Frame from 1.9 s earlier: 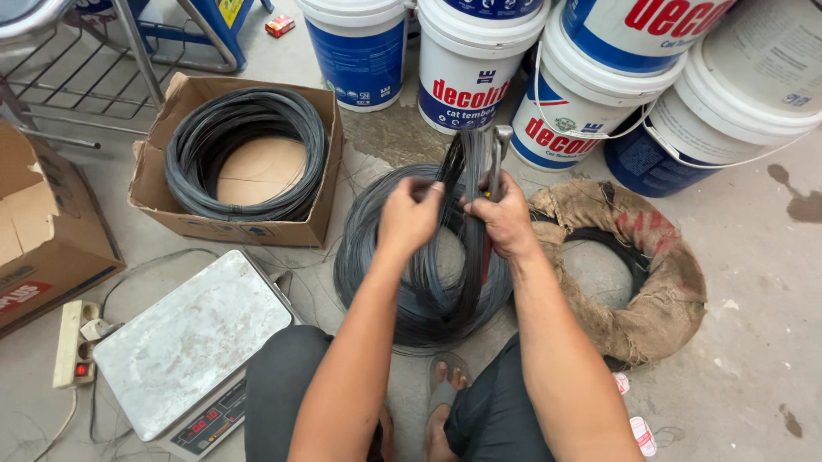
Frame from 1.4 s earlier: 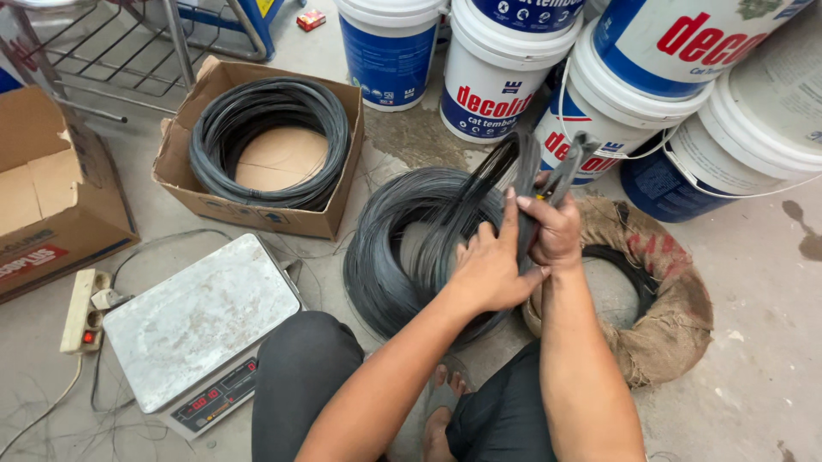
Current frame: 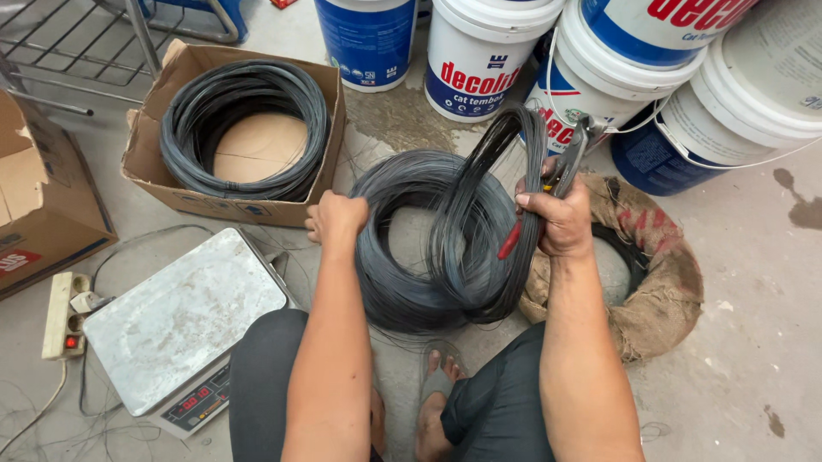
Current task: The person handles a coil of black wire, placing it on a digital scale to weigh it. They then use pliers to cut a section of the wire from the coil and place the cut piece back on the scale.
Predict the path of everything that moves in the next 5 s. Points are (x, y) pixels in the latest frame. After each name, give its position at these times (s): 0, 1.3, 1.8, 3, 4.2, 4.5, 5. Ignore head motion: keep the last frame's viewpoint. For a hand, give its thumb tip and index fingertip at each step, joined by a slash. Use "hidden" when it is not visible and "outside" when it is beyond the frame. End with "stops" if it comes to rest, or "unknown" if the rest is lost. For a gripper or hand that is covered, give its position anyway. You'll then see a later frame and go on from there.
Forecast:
small coil of black wire: (491, 216) (501, 206) (492, 173) (476, 173) (442, 155) (435, 155) (433, 157)
red-handled cutting pliers: (550, 186) (555, 165) (545, 127) (535, 169) (470, 285) stops
left hand: (354, 206)/(333, 196) (548, 219)/(515, 176) (502, 228)/(479, 205) (471, 170)/(473, 194) (473, 89)/(467, 120) (468, 89)/(464, 118) (467, 85)/(461, 116)
right hand: (518, 198)/(545, 172) (509, 180)/(541, 146) (491, 144)/(529, 116) (529, 134)/(532, 118) (473, 305)/(467, 302) stops

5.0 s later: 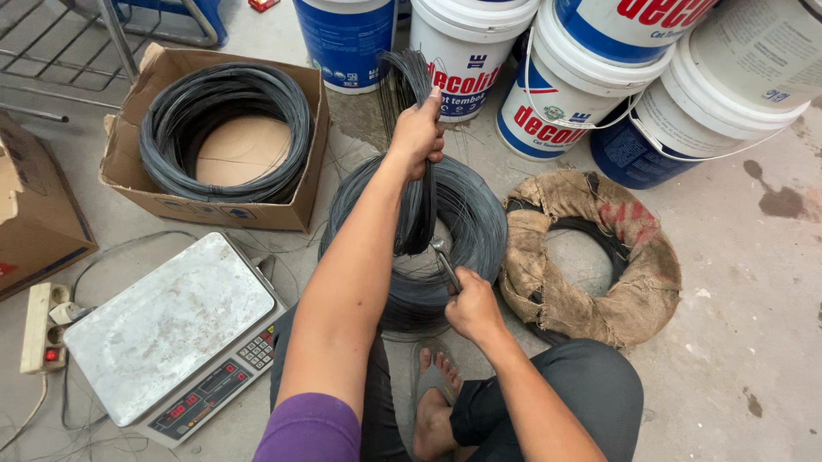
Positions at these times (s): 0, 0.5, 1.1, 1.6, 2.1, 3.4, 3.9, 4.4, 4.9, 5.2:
small coil of black wire: (411, 154) (403, 149) (402, 166) (355, 178) (307, 185) (381, 163) (385, 161) (384, 162) (381, 161) (368, 154)
red-handled cutting pliers: (452, 277) (493, 286) (512, 241) (484, 231) (467, 239) (469, 257) (471, 261) (468, 263) (480, 255) (497, 276)
left hand: (441, 84)/(437, 113) (433, 80)/(427, 115) (417, 111)/(412, 148) (342, 127)/(344, 167) (287, 135)/(297, 173) (383, 109)/(382, 141) (388, 106)/(384, 141) (386, 107)/(383, 140) (384, 104)/(380, 140) (373, 102)/(371, 138)
right hand: (458, 296)/(454, 292) (481, 281)/(476, 270) (500, 232)/(496, 223) (471, 216)/(466, 211) (450, 223)/(447, 222) (469, 276)/(470, 267) (481, 285)/(476, 280) (477, 284)/(472, 281) (488, 280)/(480, 272) (483, 267)/(486, 267)

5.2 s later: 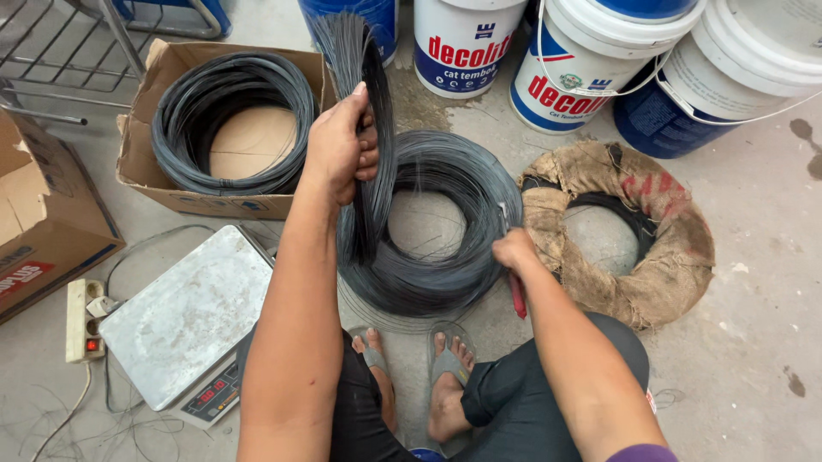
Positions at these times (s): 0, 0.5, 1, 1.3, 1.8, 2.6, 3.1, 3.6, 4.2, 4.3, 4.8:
small coil of black wire: (361, 139) (362, 135) (389, 148) (398, 158) (409, 170) (408, 174) (423, 163) (418, 154) (370, 150) (354, 155) (181, 202)
red-handled cutting pliers: (511, 257) (484, 242) (484, 233) stops
left hand: (362, 83)/(363, 122) (363, 87)/(367, 123) (397, 103)/(395, 139) (415, 108)/(410, 146) (436, 130)/(430, 166) (434, 129)/(427, 165) (442, 128)/(435, 169) (436, 109)/(426, 160) (325, 151)/(326, 194) (276, 160)/(285, 205) outside/(40, 322)
right hand: (497, 248)/(501, 247) (480, 238)/(495, 237) (447, 205)/(463, 203) (430, 204)/(451, 197) (423, 202)/(431, 190) (423, 218)/(425, 210) (381, 229)/(400, 232) (395, 230)/(385, 240) (349, 222)/(356, 235) (341, 225)/(348, 240) (293, 230)/(300, 246)

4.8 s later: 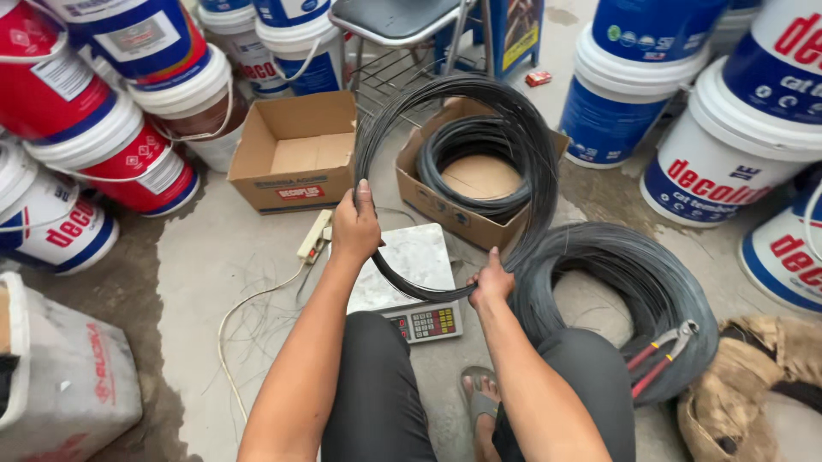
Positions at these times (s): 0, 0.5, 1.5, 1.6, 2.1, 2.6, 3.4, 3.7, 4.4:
small coil of black wire: (456, 189) (394, 225) (387, 275) (388, 274) (390, 276) (392, 274) (388, 272) stops
left hand: (359, 184)/(370, 211) (317, 246)/(321, 261) (341, 304)/(336, 320) (347, 304)/(341, 323) (346, 309)/(346, 325) (355, 310)/(355, 324) (348, 311)/(345, 327) stops
right hand: (494, 247)/(490, 263) (455, 258)/(456, 273) (435, 303)/(460, 302) (434, 304)/(458, 302) (445, 300)/(471, 304) (439, 303)/(470, 301) (435, 295)/(465, 303) (427, 293)/(458, 300) (427, 308)/(458, 304)

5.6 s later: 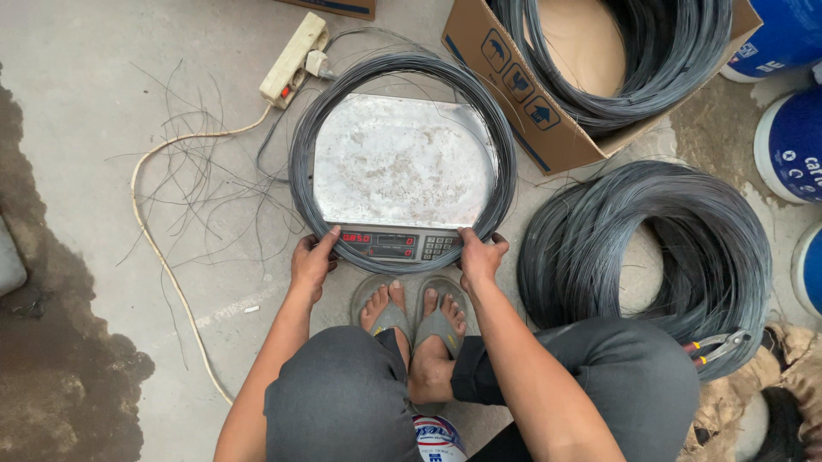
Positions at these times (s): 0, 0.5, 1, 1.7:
left hand: (341, 226)/(324, 237) (347, 230)/(331, 240) (323, 230)/(302, 240) (340, 233)/(315, 235)
right hand: (463, 227)/(495, 237) (466, 227)/(498, 237) (473, 223)/(515, 231) (469, 231)/(508, 224)

